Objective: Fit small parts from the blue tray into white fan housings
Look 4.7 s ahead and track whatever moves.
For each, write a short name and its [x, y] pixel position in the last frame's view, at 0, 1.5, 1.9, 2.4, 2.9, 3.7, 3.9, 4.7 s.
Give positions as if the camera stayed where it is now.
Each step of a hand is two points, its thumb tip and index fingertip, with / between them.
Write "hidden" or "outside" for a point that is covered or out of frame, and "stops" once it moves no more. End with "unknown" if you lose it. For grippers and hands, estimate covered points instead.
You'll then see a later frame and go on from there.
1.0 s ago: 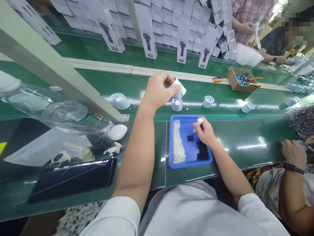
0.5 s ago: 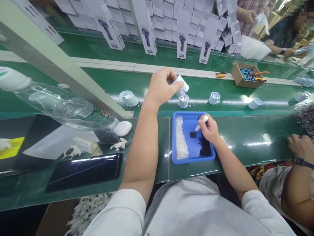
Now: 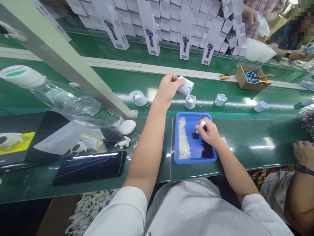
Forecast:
white pen-shaped screwdriver: [201, 127] [213, 113] [194, 117] [196, 117] [208, 110] [214, 106] [203, 119] [198, 120]
white fan housing: [185, 86] [204, 98] [203, 99] [202, 100] [202, 100] [199, 71] [168, 79] [166, 94]
white fan housing: [139, 98] [139, 98] [139, 98] [139, 98] [139, 98] [139, 98] [139, 98] [180, 100]
left hand: [184, 80]/[177, 82] [200, 91]/[200, 95] unknown
right hand: [195, 125]/[198, 128] [214, 115]/[213, 110] [194, 121]/[191, 119] [194, 119]/[189, 119] [207, 113]/[202, 116] [213, 113]/[213, 110] [200, 116]/[203, 116] [196, 118]/[197, 118]

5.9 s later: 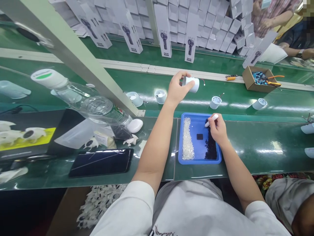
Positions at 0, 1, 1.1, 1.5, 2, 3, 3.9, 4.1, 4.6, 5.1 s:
white pen-shaped screwdriver: [211, 121] [222, 114] [222, 114] [213, 114] [216, 113] [206, 121] [209, 123] [207, 126] [206, 122] [206, 122]
white fan housing: [161, 96] [161, 96] [161, 96] [161, 96] [161, 96] [183, 99] [196, 85] [194, 82] stops
white fan housing: [192, 84] [211, 98] [211, 98] [213, 98] [215, 98] [234, 104] stops
left hand: [192, 84]/[190, 78] [208, 92]/[207, 95] [209, 92]/[208, 95] [209, 85]/[200, 99] [214, 94]/[206, 95] [190, 96]/[191, 92] [191, 78]/[189, 82] [189, 73]/[187, 78] [188, 68]/[187, 74] [189, 68]/[188, 75]
right hand: [209, 116]/[210, 121] [221, 113]/[222, 112] [221, 113]/[221, 112] [213, 117]/[207, 120] [214, 115]/[211, 115] [205, 119]/[204, 119] [207, 120]/[208, 122] [204, 123]/[206, 124] [203, 121]/[204, 122] [204, 120]/[206, 121]

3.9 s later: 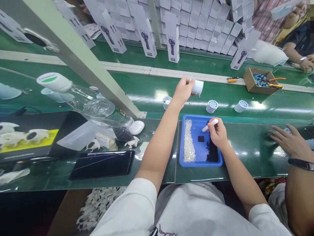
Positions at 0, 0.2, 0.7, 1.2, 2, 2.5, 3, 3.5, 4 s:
white pen-shaped screwdriver: [210, 125] [208, 128] [207, 124] [207, 124] [207, 124] [208, 123] [216, 122] [213, 123] [222, 115]
white fan housing: [197, 87] [195, 84] [195, 81] [196, 82] [198, 85] [190, 85] [167, 98] [172, 98] [172, 98]
white fan housing: [167, 102] [167, 102] [167, 102] [167, 102] [167, 102] [167, 102] [167, 102] [201, 100] [218, 95]
left hand: [193, 80]/[190, 84] [190, 75]/[188, 80] [189, 71]/[188, 76] [190, 71]/[189, 77] [194, 76]/[191, 80] [186, 77]/[182, 80] [178, 93]/[178, 92] [201, 105]/[199, 95] [206, 93]/[205, 94]
right hand: [208, 122]/[209, 124] [205, 125]/[207, 126] [204, 123]/[205, 124] [205, 122]/[207, 123] [205, 122]/[206, 124] [206, 121]/[207, 122] [213, 119]/[215, 124] [209, 120]/[211, 124] [223, 117]/[223, 115]

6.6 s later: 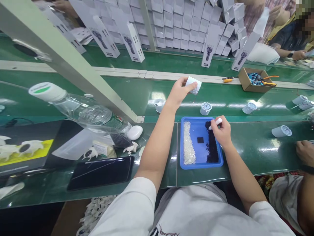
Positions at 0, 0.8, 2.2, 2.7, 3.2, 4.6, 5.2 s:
white pen-shaped screwdriver: [215, 123] [211, 124] [217, 117] [206, 122] [205, 118] [205, 123] [214, 121]
white fan housing: [193, 85] [196, 87] [212, 99] [220, 110] [197, 92] [199, 108] [199, 108]
white fan housing: [159, 105] [159, 105] [159, 105] [159, 105] [159, 105] [186, 83] [186, 79]
left hand: [197, 83]/[193, 81] [195, 79]/[194, 84] [211, 96]/[206, 98] [220, 96]/[206, 98] [201, 96]/[186, 86] [194, 89]/[187, 81] [191, 80]/[180, 73]
right hand: [212, 120]/[215, 125] [207, 123]/[210, 127] [214, 117]/[213, 118] [202, 123]/[199, 121] [201, 123]/[202, 117] [204, 122]/[204, 122] [212, 118]/[213, 123]

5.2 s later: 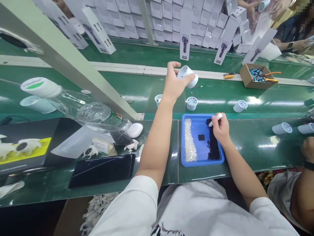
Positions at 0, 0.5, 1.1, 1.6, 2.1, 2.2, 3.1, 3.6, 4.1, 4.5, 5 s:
white pen-shaped screwdriver: [215, 119] [211, 123] [222, 114] [224, 114] [212, 116] [214, 117] [209, 123] [205, 123] [208, 126] [216, 120] [212, 121]
white fan housing: [188, 76] [191, 78] [204, 96] [210, 98] [212, 101] [213, 103] [172, 98] [179, 100] [189, 103] stops
white fan housing: [159, 100] [159, 100] [159, 100] [159, 100] [159, 100] [159, 100] [159, 100] [196, 103] [198, 81] [199, 77] [200, 78]
left hand: [192, 77]/[181, 69] [187, 68]/[189, 73] [205, 88]/[205, 92] [211, 92]/[210, 95] [211, 88]/[203, 98] [212, 89]/[204, 99] [178, 104]/[179, 97] [195, 110]/[191, 100] [200, 83]/[192, 79] [194, 70]/[185, 72] [195, 70]/[188, 75]
right hand: [213, 116]/[215, 121] [206, 122]/[208, 124] [223, 118]/[222, 115] [225, 116]/[222, 112] [210, 120]/[206, 119] [212, 120]/[205, 120] [205, 122]/[207, 121] [204, 122]/[203, 122] [202, 125]/[205, 127] [216, 117]/[214, 121] [210, 118]/[210, 122]

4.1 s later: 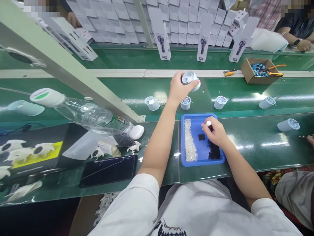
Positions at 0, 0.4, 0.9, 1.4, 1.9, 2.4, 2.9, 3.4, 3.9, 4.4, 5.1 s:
white pen-shaped screwdriver: [207, 125] [215, 119] [212, 120] [210, 124] [222, 111] [222, 112] [213, 115] [219, 113] [206, 119] [202, 124] [212, 126]
white fan housing: [190, 80] [190, 75] [191, 76] [198, 84] [211, 94] [213, 97] [215, 100] [220, 96] [169, 92] [176, 98] [188, 107]
white fan housing: [152, 103] [152, 103] [152, 103] [152, 103] [152, 103] [152, 103] [152, 103] [152, 103] [152, 103] [191, 101] [198, 85]
left hand: [198, 82]/[190, 78] [191, 68]/[182, 72] [191, 68]/[185, 74] [194, 76]/[195, 79] [207, 89]/[208, 92] [211, 91]/[209, 94] [210, 87]/[204, 98] [225, 92]/[216, 94] [175, 97]/[169, 88] [191, 110]/[191, 95] [206, 86]/[204, 76]
right hand: [202, 124]/[204, 126] [214, 115]/[214, 119] [209, 117]/[210, 121] [206, 123]/[207, 124] [224, 113]/[223, 111] [223, 113]/[222, 110] [210, 119]/[205, 118] [214, 116]/[210, 113] [204, 121]/[209, 120] [200, 124]/[201, 123] [206, 122]/[211, 127]

